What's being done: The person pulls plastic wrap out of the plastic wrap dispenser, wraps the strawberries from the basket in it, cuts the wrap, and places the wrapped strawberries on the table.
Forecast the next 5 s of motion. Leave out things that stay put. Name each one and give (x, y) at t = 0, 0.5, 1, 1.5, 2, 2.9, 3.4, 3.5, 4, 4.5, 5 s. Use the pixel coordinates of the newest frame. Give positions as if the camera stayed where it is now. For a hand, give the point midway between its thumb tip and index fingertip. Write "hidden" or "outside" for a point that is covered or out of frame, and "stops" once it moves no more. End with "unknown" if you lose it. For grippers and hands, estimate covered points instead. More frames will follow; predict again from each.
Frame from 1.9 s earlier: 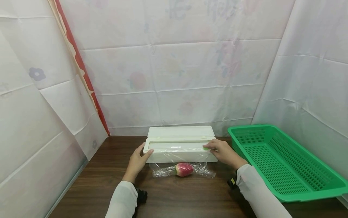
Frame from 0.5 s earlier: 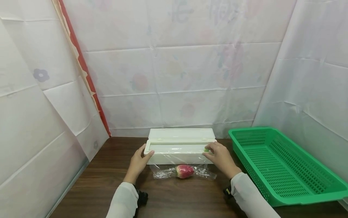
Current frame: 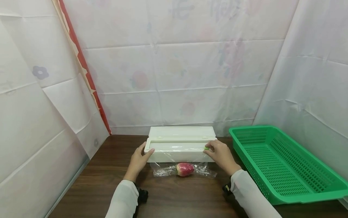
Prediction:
small green cutter slider: (207, 148) (206, 148) (205, 148) (204, 148) (202, 148) (200, 148) stops
right hand: (200, 150) (200, 150) (199, 150) (198, 150) (198, 150) (197, 150) (199, 147) (200, 145) (194, 149) stops

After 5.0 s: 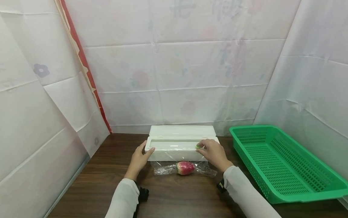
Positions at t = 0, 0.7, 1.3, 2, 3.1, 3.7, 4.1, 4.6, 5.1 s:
small green cutter slider: (198, 147) (195, 147) (193, 147) (192, 147) (192, 147) (191, 147) (190, 147) stops
right hand: (192, 149) (190, 150) (189, 149) (189, 148) (184, 147) (184, 150) stops

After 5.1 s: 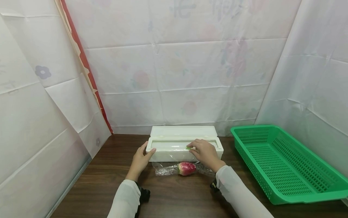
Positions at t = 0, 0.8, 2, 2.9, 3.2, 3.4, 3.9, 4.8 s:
small green cutter slider: (189, 147) (186, 147) (182, 148) (182, 148) (182, 148) (182, 148) (182, 148) (178, 148)
right hand: (184, 150) (182, 150) (181, 149) (181, 145) (177, 147) (176, 148) stops

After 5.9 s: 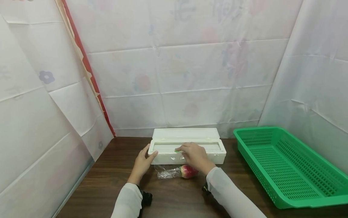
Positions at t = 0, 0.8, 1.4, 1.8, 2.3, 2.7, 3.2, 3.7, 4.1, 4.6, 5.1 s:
small green cutter slider: (177, 150) (175, 150) (175, 150) (175, 150) (175, 150) (174, 150) (172, 150) (170, 150) stops
right hand: (174, 152) (174, 152) (173, 151) (171, 150) (169, 153) (169, 152) (168, 153) stops

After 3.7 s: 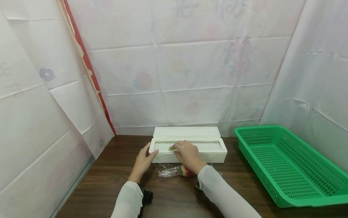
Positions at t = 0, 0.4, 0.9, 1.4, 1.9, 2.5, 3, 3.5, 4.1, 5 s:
small green cutter slider: (171, 149) (170, 149) (168, 149) (168, 149) (169, 149) (168, 149) (168, 149) (166, 149) (165, 149) (162, 149)
right hand: (167, 151) (166, 151) (166, 150) (166, 151) (164, 148) (162, 151) stops

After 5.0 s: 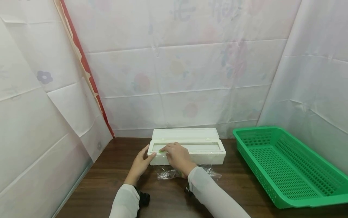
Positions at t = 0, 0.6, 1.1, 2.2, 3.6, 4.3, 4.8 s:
small green cutter slider: (161, 151) (161, 151) (161, 151) (158, 151) (155, 152) stops
right hand: (159, 152) (158, 150) (156, 153) (155, 153) (153, 153) stops

